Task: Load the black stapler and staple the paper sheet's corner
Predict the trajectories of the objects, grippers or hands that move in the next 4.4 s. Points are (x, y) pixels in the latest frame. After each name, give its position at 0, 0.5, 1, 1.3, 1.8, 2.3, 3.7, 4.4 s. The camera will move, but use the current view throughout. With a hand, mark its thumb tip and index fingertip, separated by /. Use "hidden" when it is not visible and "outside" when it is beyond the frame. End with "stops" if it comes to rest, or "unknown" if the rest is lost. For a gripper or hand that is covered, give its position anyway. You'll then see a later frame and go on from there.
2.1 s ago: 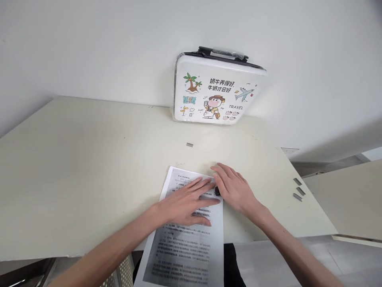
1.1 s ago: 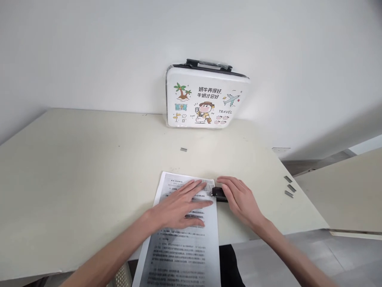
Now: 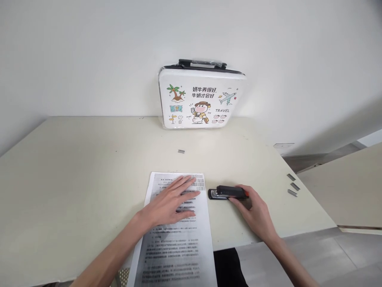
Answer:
black stapler: (228, 192) (229, 195) (233, 195) (249, 197) (270, 206) (259, 199) (177, 164) (194, 177)
printed paper sheets: (176, 230) (172, 230) (177, 230) (201, 214) (260, 177) (262, 181) stops
left hand: (194, 215)/(199, 193) (154, 220)/(160, 197) (156, 238)/(160, 210) (183, 217)/(185, 193) (250, 178)/(241, 165) (210, 179)/(213, 172) (146, 161)/(150, 163) (163, 157)/(166, 159)
right hand: (233, 198)/(235, 189) (234, 201)/(237, 193) (238, 201)/(238, 197) (254, 204)/(254, 201) (275, 215)/(277, 210) (264, 208)/(265, 204) (178, 167)/(180, 162) (212, 174)/(202, 173)

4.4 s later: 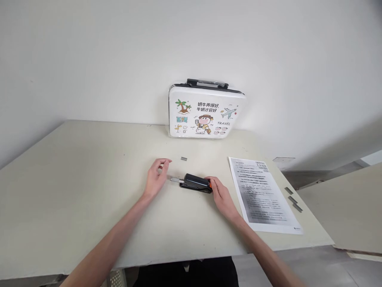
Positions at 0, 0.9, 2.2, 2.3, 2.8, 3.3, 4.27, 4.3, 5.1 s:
black stapler: (196, 183) (180, 185) (176, 163) (177, 157) stops
staple strip: hidden (163, 177) (166, 178) (170, 178) (256, 185) (299, 206) (302, 214) stops
left hand: (169, 162)/(172, 164) (164, 169)/(171, 169) (164, 167)/(172, 167) (168, 167)/(179, 169) (184, 170)/(195, 175) (186, 162)/(191, 161) (180, 173)/(182, 168) (181, 173)/(182, 168) (172, 215)/(176, 198)
right hand: (213, 181)/(204, 180) (192, 192)/(178, 192) (183, 171)/(184, 160) (181, 179)/(177, 170) (257, 190)/(254, 186) (305, 212)/(302, 210) (260, 204)/(256, 203) (261, 204)/(256, 203) (267, 206)/(258, 203)

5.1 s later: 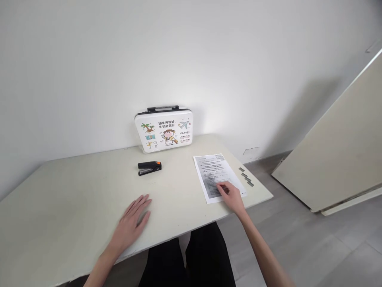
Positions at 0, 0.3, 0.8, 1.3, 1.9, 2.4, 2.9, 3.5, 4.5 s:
printed paper sheets: (217, 176) (217, 176) (220, 175) (172, 207) (162, 212) (160, 215) (159, 217) (153, 220) (153, 221)
bunch of staple strips: (245, 175) (245, 175) (245, 175) (245, 175) (249, 177) (237, 168) (185, 165) (165, 167) (166, 170)
left hand: (149, 214)/(152, 200) (148, 213)/(149, 200) (149, 213)/(150, 201) (150, 216)/(148, 201) (143, 212)/(146, 202) (142, 212)/(147, 209) (142, 217)/(147, 209) (135, 225)/(140, 213) (135, 228)/(141, 215)
right hand: (218, 185)/(216, 186) (219, 186)/(217, 187) (221, 189)/(219, 178) (179, 225)/(177, 202) (244, 188)/(252, 177) (230, 171)/(235, 165) (186, 166)/(183, 165) (166, 164)/(163, 164) unknown

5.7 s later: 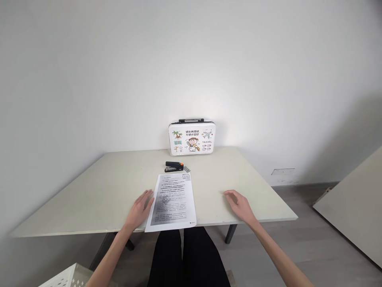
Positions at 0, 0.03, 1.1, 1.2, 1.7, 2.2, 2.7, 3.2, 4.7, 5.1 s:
black stapler: (174, 166) (174, 166) (176, 165) (177, 165) (174, 160) (199, 176) (226, 194) stops
printed paper sheets: (172, 199) (172, 199) (172, 199) (172, 199) (172, 199) (172, 199) (172, 199) (166, 198) (163, 197) (163, 197)
left hand: (154, 199)/(155, 193) (153, 199)/(155, 193) (171, 164)/(173, 159) (174, 163)/(175, 158) (174, 159)/(172, 158) (196, 177)/(195, 174) (223, 198)/(222, 189) (169, 199)/(167, 187) (191, 205)/(195, 203) (215, 200)/(214, 197)
right hand: (228, 195)/(225, 195) (228, 195)/(225, 195) (229, 194)/(225, 195) (229, 193)/(225, 194) (230, 192)/(226, 193) (231, 191)/(228, 193) (236, 187)/(231, 190) (236, 187)/(228, 190) (237, 187)/(231, 188) (237, 186)/(230, 187)

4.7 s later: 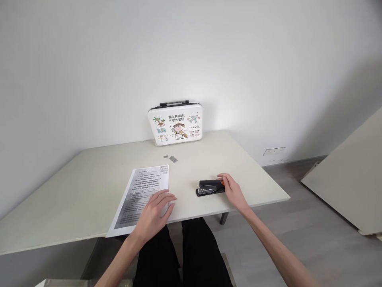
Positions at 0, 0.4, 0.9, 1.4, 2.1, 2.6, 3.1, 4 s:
staple strip: hidden hidden hidden hidden (182, 189) (191, 190) (193, 191) hidden
left hand: (172, 205)/(177, 201) (201, 194)/(199, 190) (179, 181)/(178, 179) (177, 161)/(177, 164) (183, 190)/(185, 189) (192, 190)/(193, 190) (193, 192)/(192, 191) (207, 194)/(201, 194)
right hand: (224, 177)/(218, 178) (224, 176)/(217, 178) (221, 177)/(215, 180) (223, 176)/(216, 179) (231, 174)/(223, 176) (230, 174)/(223, 176) (227, 176)/(223, 177) (230, 187)/(224, 180)

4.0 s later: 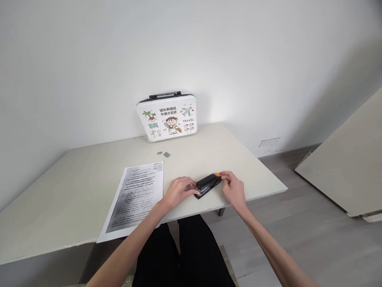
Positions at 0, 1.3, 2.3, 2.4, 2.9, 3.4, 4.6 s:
black stapler: (207, 185) (196, 181) stops
printed paper sheets: (135, 198) (154, 216) (168, 223) (169, 224) (172, 221) stops
left hand: (202, 191)/(197, 191) (155, 252)/(165, 226) (184, 211)/(189, 194) (185, 211)/(189, 194) (188, 205)/(193, 189) stops
right hand: (226, 182)/(220, 175) (196, 183)/(193, 179) (181, 165)/(184, 173) (180, 165)/(183, 173) (180, 168)/(183, 175) stops

